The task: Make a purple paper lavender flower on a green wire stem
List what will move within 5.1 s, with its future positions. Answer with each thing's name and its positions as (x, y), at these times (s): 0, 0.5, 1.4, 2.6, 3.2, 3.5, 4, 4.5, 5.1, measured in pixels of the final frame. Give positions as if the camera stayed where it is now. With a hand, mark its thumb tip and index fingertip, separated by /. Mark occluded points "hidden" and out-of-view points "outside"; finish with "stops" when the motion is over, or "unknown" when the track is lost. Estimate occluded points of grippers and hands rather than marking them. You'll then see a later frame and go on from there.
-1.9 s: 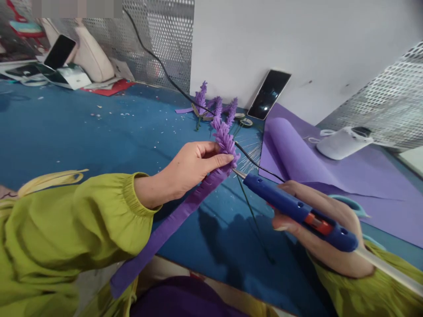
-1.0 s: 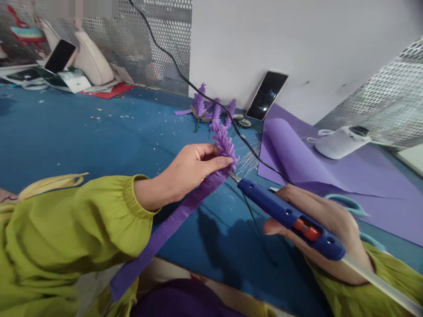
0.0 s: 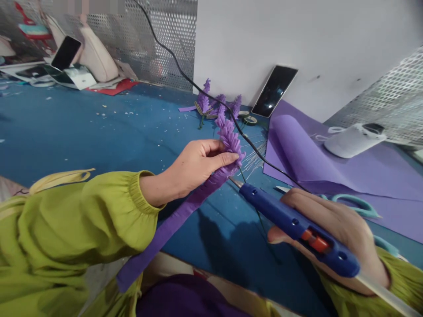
purple paper lavender flower with strip and wire stem: (231, 149) (231, 149) (228, 148) (263, 161) (268, 162) (259, 167) (254, 168) (257, 168) (258, 173)
blue hot glue gun: (296, 226) (293, 227) (324, 220) (279, 178) stops
left hand: (246, 156)/(241, 159) (245, 156)/(241, 159) (242, 154)/(236, 157) (282, 175)/(270, 176) (284, 175)/(275, 185) (268, 184)/(257, 189) (268, 184)/(248, 194) (261, 184)/(247, 196) (259, 188)/(234, 203)
right hand: (266, 224)/(283, 226) (263, 228)/(282, 229) (281, 217)/(293, 204) (274, 182)/(270, 185) (274, 181)/(280, 188) (269, 186)/(275, 192) (273, 196)/(269, 206) (272, 186)/(272, 193) (263, 196)/(266, 199)

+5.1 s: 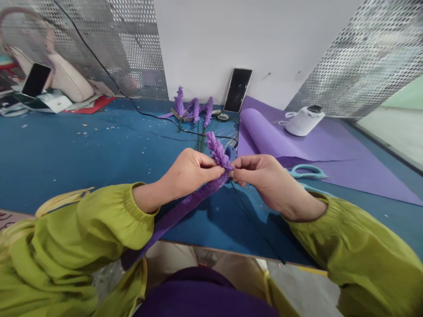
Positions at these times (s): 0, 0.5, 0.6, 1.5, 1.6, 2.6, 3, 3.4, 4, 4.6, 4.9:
left hand: (224, 169)/(207, 184) (229, 169)/(225, 173) (229, 169)/(224, 174) (221, 167)/(213, 177) (220, 168)/(212, 178) unknown
right hand: (228, 174)/(231, 176) (229, 168)/(236, 172) (228, 169)/(236, 173) (230, 165)/(235, 175) (229, 166)/(234, 175) (231, 170)/(238, 175) (228, 171)/(233, 174) (227, 173)/(230, 176) (229, 175)/(232, 177) (231, 177)/(230, 186) (231, 171)/(231, 178)

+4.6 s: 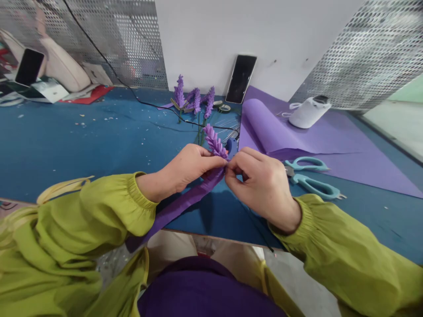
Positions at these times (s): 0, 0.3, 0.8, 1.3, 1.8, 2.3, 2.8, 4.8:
purple paper lavender flower with strip and wire stem: (219, 149) (221, 149) (222, 152) (225, 149) (222, 150) (228, 148) (226, 151) (194, 128)
left hand: (228, 160)/(213, 171) (223, 162)/(214, 171) (224, 166)/(213, 176) (230, 161)/(224, 171) (228, 162)/(222, 168) (236, 164)/(230, 164) (234, 166)/(229, 168) (209, 138)/(203, 137)
right hand: (233, 168)/(231, 177) (233, 161)/(232, 168) (227, 171)/(232, 173) (228, 171)/(235, 174) (227, 168)/(229, 170) (230, 166)/(234, 169) (229, 163)/(236, 165) unknown

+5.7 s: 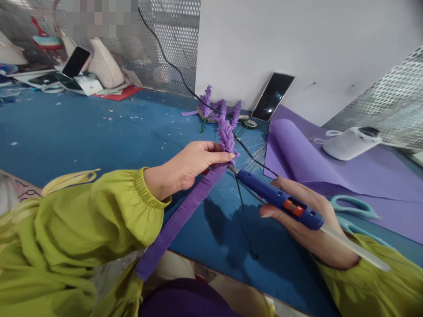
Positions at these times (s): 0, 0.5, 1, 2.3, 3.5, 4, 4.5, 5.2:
purple paper lavender flower with strip and wire stem: (227, 145) (228, 145) (228, 145) (228, 146) (236, 150) (260, 163) (267, 168) (263, 173)
blue hot glue gun: (280, 199) (278, 207) (277, 210) (279, 218) (249, 197) (265, 178) stops
left hand: (242, 157)/(233, 155) (242, 158)/(234, 156) (243, 159)/(234, 155) (242, 157)/(235, 156) (248, 163)/(241, 160) (272, 182)/(263, 179) (280, 187)/(269, 183) (264, 192)/(258, 196)
right hand: (258, 208)/(273, 203) (255, 214)/(274, 213) (256, 216)/(280, 219) (256, 218)/(274, 221) (274, 207)/(250, 187) (267, 185)/(262, 189) (264, 193)/(265, 196) (265, 192)/(268, 194)

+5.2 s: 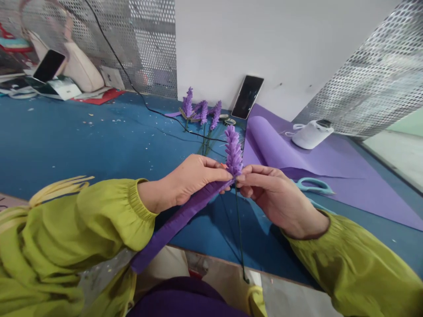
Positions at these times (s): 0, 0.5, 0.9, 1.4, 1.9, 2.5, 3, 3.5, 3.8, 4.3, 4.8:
purple paper lavender flower with strip and wire stem: (234, 161) (226, 167) (225, 163) (226, 162) (224, 164) (226, 164) (227, 164) (228, 165) (229, 163) (223, 162) (229, 164)
left hand: (235, 178)/(230, 182) (229, 185)/(228, 188) (239, 183)/(230, 188) (235, 178)/(228, 186) (231, 179)/(220, 191) (232, 176)/(220, 190) (234, 181)/(223, 185) (231, 180)/(223, 186) (236, 179)/(224, 185) (230, 175)/(219, 183) (232, 178)/(224, 187)
right hand: (236, 178)/(239, 179) (232, 187)/(236, 188) (234, 186)/(237, 192) (237, 176)/(240, 182) (229, 186)/(232, 186) (232, 184)/(232, 185) (233, 182)/(235, 184) (237, 183)/(237, 188) (239, 184)/(238, 191) (235, 179)/(234, 187) (233, 185)/(234, 187)

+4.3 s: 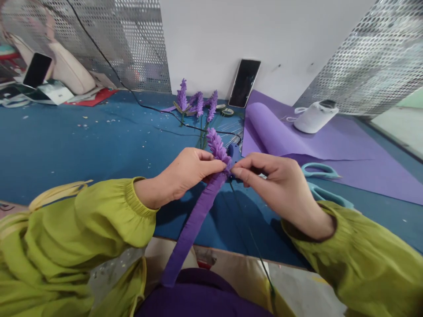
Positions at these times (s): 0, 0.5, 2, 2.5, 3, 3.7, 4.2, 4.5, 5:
left hand: (229, 167)/(218, 175) (231, 169)/(223, 179) (230, 169)/(221, 179) (231, 173)/(219, 184) (239, 170)/(230, 172) (233, 171)/(230, 174) (235, 174)/(230, 177) (233, 174)/(226, 180) (231, 170)/(219, 179)
right hand: (233, 170)/(234, 178) (232, 177)/(233, 178) (227, 173)/(230, 177) (228, 179)/(231, 181) (229, 172)/(233, 178) (231, 175)/(233, 178) (233, 174)/(236, 176) stops

